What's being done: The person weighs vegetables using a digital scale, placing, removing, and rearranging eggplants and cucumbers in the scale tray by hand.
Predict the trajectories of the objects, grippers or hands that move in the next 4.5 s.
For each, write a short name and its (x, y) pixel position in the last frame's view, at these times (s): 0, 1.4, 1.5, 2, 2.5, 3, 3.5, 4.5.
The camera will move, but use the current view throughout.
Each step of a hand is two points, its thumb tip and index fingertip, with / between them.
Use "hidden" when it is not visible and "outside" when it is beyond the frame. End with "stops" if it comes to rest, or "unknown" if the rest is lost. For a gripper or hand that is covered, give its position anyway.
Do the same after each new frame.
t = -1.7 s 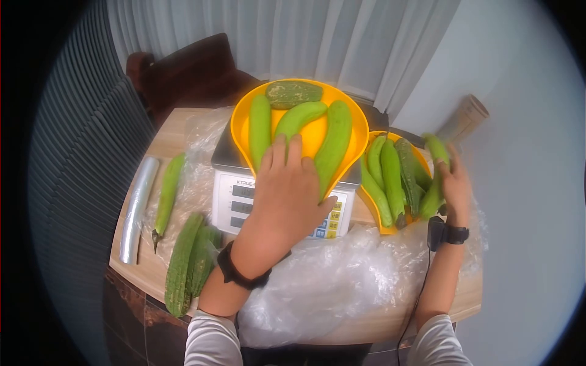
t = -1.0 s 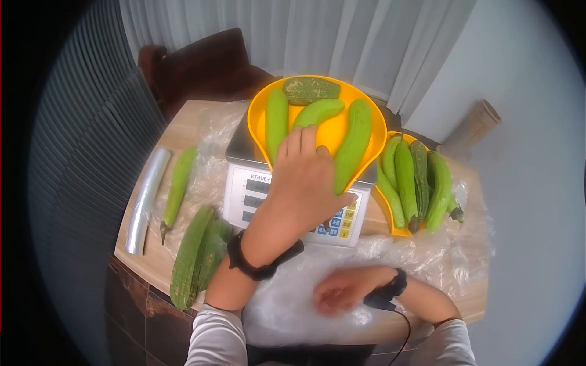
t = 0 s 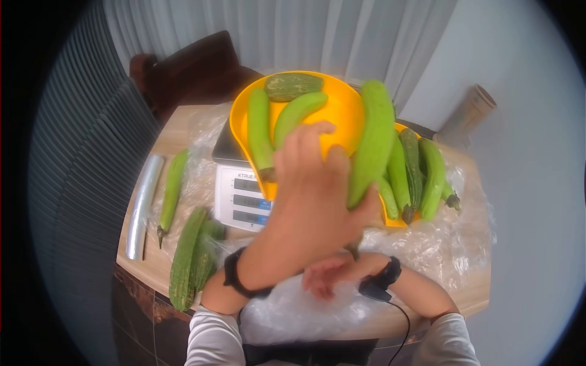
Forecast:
long thick green eggplant: (374, 148) (386, 181) (386, 181) (383, 186) stops
hooked green eggplant: (289, 119) (289, 119) (289, 119) (289, 119) (289, 119) (279, 128) (296, 116) (426, 169)
straight green eggplant: (259, 131) (259, 131) (259, 131) (259, 131) (259, 131) (255, 110) (282, 89) (388, 170)
left hand: (359, 186)/(340, 175) (389, 227)/(401, 198) (388, 227)/(398, 202) (299, 146)/(282, 128) (304, 144)/(268, 128) (298, 137)/(271, 135) (303, 132)/(280, 126) (389, 218)/(391, 189)
right hand: (318, 285)/(309, 291) (324, 288)/(314, 294) (323, 286)/(311, 292) (316, 283)/(304, 289) (318, 283)/(303, 288) (319, 282)/(303, 288) (318, 283)/(303, 288) (413, 192)/(405, 171)

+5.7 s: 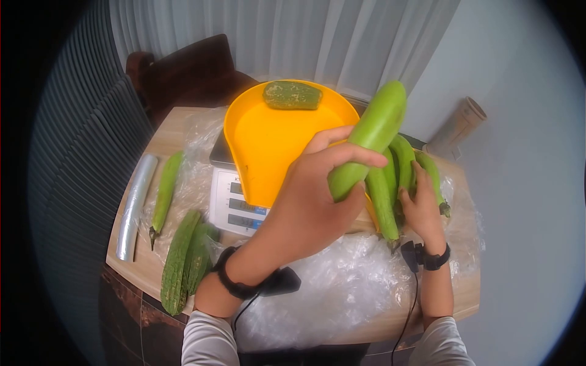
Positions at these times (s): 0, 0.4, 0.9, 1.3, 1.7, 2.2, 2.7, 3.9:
straight green eggplant: (368, 139) (401, 173) (406, 158) (393, 174) stops
short stubby cucumber piece: (292, 95) (292, 95) (292, 95) (292, 95) (292, 95) (292, 95) (292, 95) (431, 167)
left hand: (353, 184)/(381, 161) (403, 223)/(410, 165) (342, 163)/(351, 121) (333, 164)/(344, 122) (319, 153)/(330, 113) (110, 269)/(92, 183) (296, 143)/(306, 110) (452, 171)/(425, 144)
right hand: (407, 187)/(418, 160) (386, 222)/(383, 184) (402, 189)/(422, 153) (403, 181)/(408, 162) (375, 222)/(375, 201) (295, 286)/(274, 271) (299, 285)/(279, 277) (297, 287)/(283, 288)

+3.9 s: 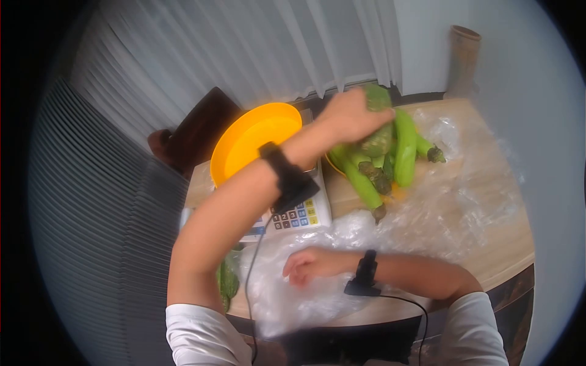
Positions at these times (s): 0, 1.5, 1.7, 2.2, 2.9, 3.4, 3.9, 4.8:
short stubby cucumber piece: (377, 121) (389, 129) stops
long ridged cucumber: (224, 285) (219, 261) (221, 261) (194, 261) (197, 209) (212, 167) (240, 152) (236, 167)
tapered cut ridged cucumber: hidden (224, 259) (225, 260) (198, 261) (191, 222) (254, 139) (302, 134) (257, 150)
left hand: (392, 113)/(363, 103) (238, 280)/(211, 248) (238, 279)/(209, 248) (215, 280)/(181, 245) (234, 247)/(183, 176) (234, 150)/(215, 113) (259, 142)/(255, 116) (248, 152)/(238, 154)
right hand: (296, 273)/(286, 276) (298, 272)/(287, 275) (298, 273)/(288, 276) (298, 273)/(288, 277) (202, 235)/(210, 218) (281, 107)/(268, 124) (339, 106)/(303, 128) (283, 120)/(273, 136)

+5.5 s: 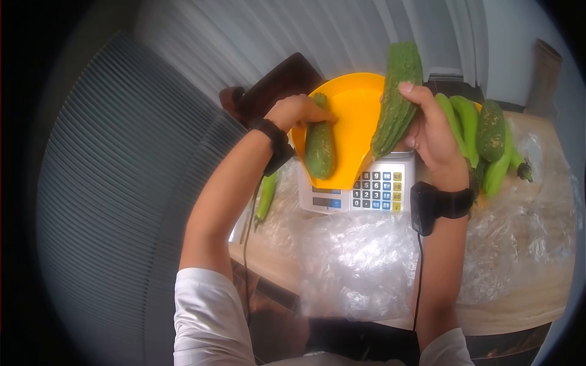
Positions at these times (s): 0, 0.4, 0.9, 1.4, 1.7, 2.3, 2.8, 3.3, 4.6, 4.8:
long ridged cucumber: (320, 137) (320, 137) (328, 131) (328, 142) (328, 142) (328, 142) (329, 130) (326, 140) (320, 144) (320, 144)
tapered cut ridged cucumber: (398, 99) (400, 100) (386, 102) (399, 90) (382, 78) (384, 107) stops
left hand: (334, 120)/(313, 116) (336, 114)/(311, 101) (334, 99)/(309, 92) (395, 100)/(398, 96) (389, 98)/(379, 93) (390, 107)/(370, 111) (349, 107)/(326, 97) (348, 124)/(329, 125) (338, 183)/(308, 134) (310, 159)/(290, 131)
right hand: (403, 84)/(385, 92) (409, 82)/(385, 87) (393, 84)/(377, 93) (401, 73)/(392, 102) (402, 73)/(387, 101) (429, 66)/(405, 83) (415, 78)/(399, 87) (409, 83)/(397, 90) (389, 135)/(392, 120) (392, 132)/(396, 114)

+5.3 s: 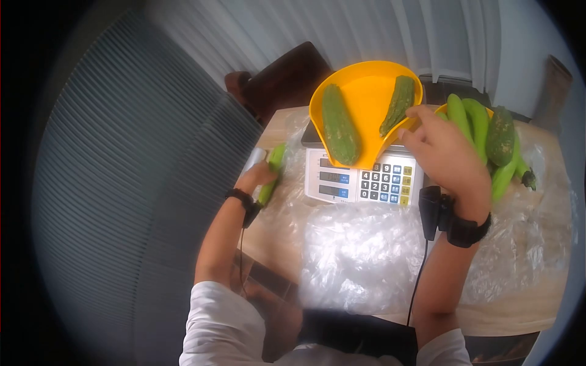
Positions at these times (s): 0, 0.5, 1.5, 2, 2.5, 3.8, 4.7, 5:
slim green eggplant with pointed stem: (271, 174) (261, 124) (359, 96) (378, 105) (378, 103) (367, 109) (368, 117) (367, 116)
left hand: (278, 173)/(268, 167) (260, 136)/(252, 145) (348, 84)/(362, 83) (374, 115)/(371, 102) (374, 113)/(379, 103) (380, 115)/(372, 110) (366, 102)/(371, 97) (371, 111)/(371, 106)
right hand: (410, 133)/(415, 116) (414, 135)/(417, 121) (417, 137)/(420, 126) (401, 140)/(409, 137) (395, 142)/(400, 141) (389, 141)/(392, 146) (450, 134)/(461, 120) (450, 122)/(464, 107)

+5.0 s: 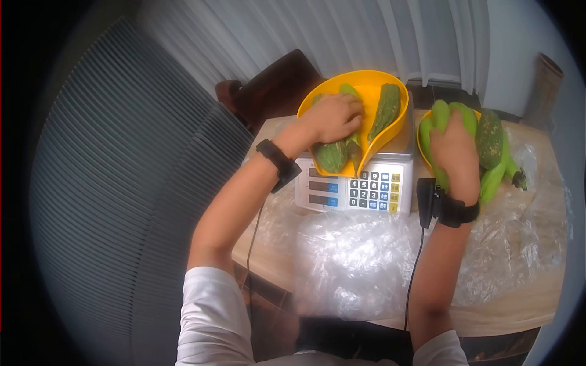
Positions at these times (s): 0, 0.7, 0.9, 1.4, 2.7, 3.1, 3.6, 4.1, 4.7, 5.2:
straight green eggplant: (440, 119) (373, 100) (370, 109) (366, 111) (371, 104) stops
short stubby cucumber piece: (489, 139) (489, 139) (489, 139) (489, 139) hidden (490, 129) (474, 101) (340, 67) (360, 73) (359, 70)
left hand: (358, 119)/(358, 114) (352, 113)/(351, 109) (348, 101)/(347, 99) (359, 110)/(357, 101) (368, 129)/(371, 110) (370, 122)/(367, 102) (374, 93)/(369, 78) (353, 83)/(337, 64) (360, 89)/(359, 60) (351, 85)/(348, 56)
right hand: (437, 128)/(451, 111) (362, 108)/(378, 97) (361, 125)/(374, 103) (367, 132)/(382, 126) (468, 113)/(482, 97) (480, 136)/(504, 119) (464, 99)/(500, 94) (420, 101)/(418, 90) (424, 97)/(417, 83) (429, 96)/(422, 84)

